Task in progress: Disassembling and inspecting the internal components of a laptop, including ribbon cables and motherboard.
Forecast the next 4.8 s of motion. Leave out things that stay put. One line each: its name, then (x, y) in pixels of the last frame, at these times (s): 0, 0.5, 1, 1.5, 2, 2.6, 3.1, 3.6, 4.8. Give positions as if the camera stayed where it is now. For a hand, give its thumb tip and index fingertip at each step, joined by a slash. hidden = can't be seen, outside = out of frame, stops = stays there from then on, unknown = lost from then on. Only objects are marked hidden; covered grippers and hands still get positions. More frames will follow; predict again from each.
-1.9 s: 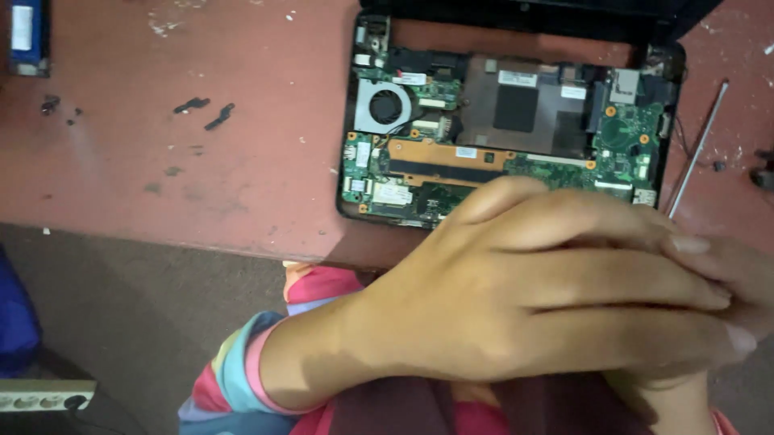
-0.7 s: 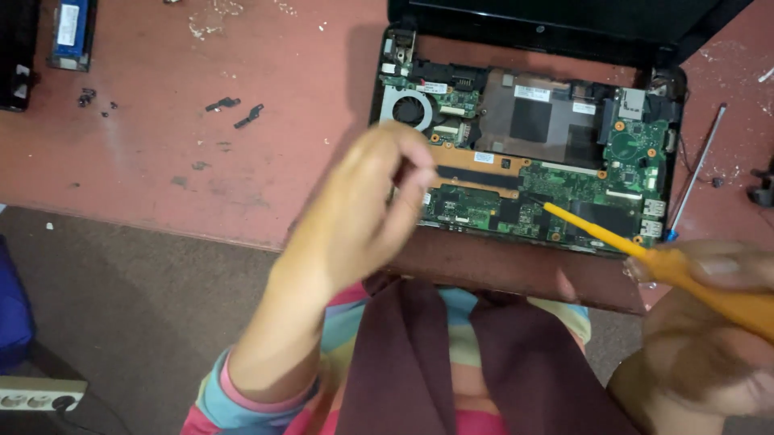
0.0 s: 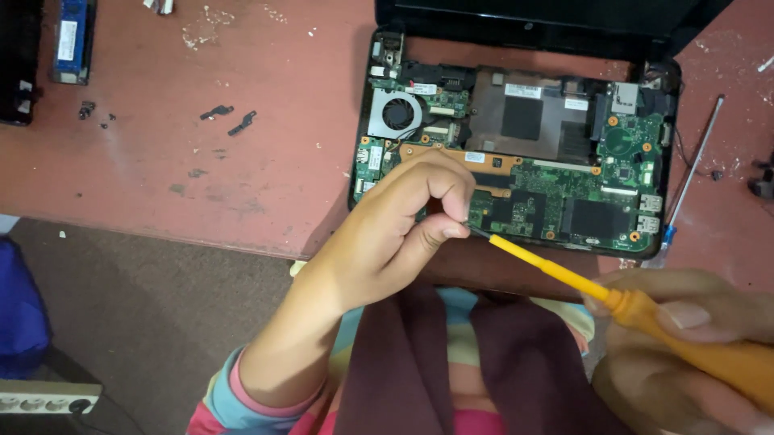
yellow screwdriver with red cap: (659, 321) (654, 323) (643, 230) (574, 186) (533, 170) hidden hidden (459, 128) hidden
left hand: (466, 228)/(457, 217) (478, 222)/(469, 212) (446, 199)/(446, 165) (434, 203)/(426, 187) (437, 209)/(436, 146) (482, 180)/(495, 106) (515, 157)/(550, 94) (486, 129)/(526, 80) (538, 157)/(556, 129)
right hand: (734, 416)/(695, 319) (654, 302)/(580, 313) (686, 287)/(697, 210) (577, 216)/(624, 133) (485, 215)/(542, 128) (678, 179)/(689, 128) (740, 182)/(730, 144) (753, 181)/(728, 182) (764, 174)/(740, 142)

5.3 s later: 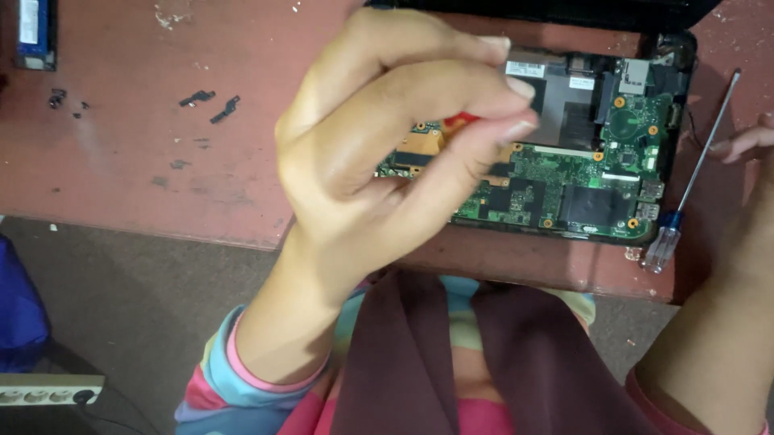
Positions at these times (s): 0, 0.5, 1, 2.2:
yellow screwdriver with red cap: (457, 123) (462, 152) hidden (469, 202)
left hand: (529, 117)/(507, 94) (494, 154)/(522, 134) (532, 176)/(526, 139) (508, 223)/(522, 217)
right hand: outside/(750, 130) outside/(740, 137) outside/(732, 153) (749, 165)/(730, 157)

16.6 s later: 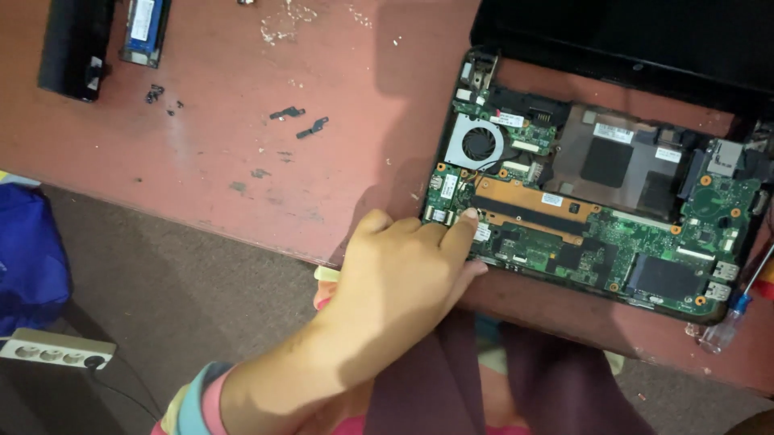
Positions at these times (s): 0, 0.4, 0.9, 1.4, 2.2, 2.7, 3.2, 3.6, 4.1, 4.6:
white ribbon cable: hidden outside (260, 2) (579, 88) (559, 134) (557, 146) (570, 154) (567, 159) (566, 158) (551, 169)
left hand: (476, 260)/(467, 209) (306, 82)/(316, 59) (247, 5)/(243, 1) (540, 92)/(556, 79) (541, 152)/(545, 139) (528, 156)/(535, 141) (506, 163)/(500, 169) (504, 165)/(500, 174) (504, 179)/(499, 186) (524, 163)/(521, 154)

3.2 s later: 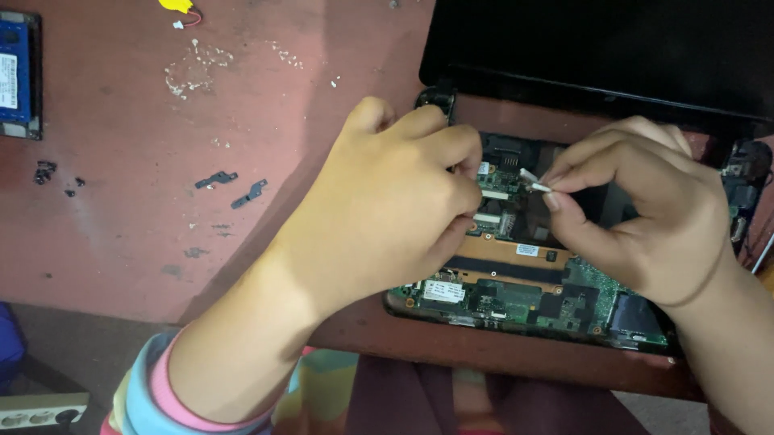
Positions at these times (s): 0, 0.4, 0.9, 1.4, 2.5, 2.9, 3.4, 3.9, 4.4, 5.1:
white ribbon cable: (535, 182) (531, 187) (530, 187) (514, 200) (490, 204) (482, 211) (475, 219) stops
left hand: (464, 202)/(459, 208) (462, 205)/(459, 214) (464, 221)/(459, 229) (485, 210)/(481, 200) (467, 208)/(462, 210) (457, 203)/(450, 214) (456, 205)/(455, 204) (453, 209)/(451, 205) (453, 215)/(447, 213) (462, 219)/(451, 207)
right hand: (553, 201)/(565, 194) (547, 207)/(563, 202) (545, 208)/(561, 206) (530, 209)/(543, 211) (502, 206)/(511, 211) (504, 217)/(506, 208) (507, 224)/(508, 217) (504, 227)/(503, 218) (496, 241)/(502, 223) (492, 242)/(501, 224)

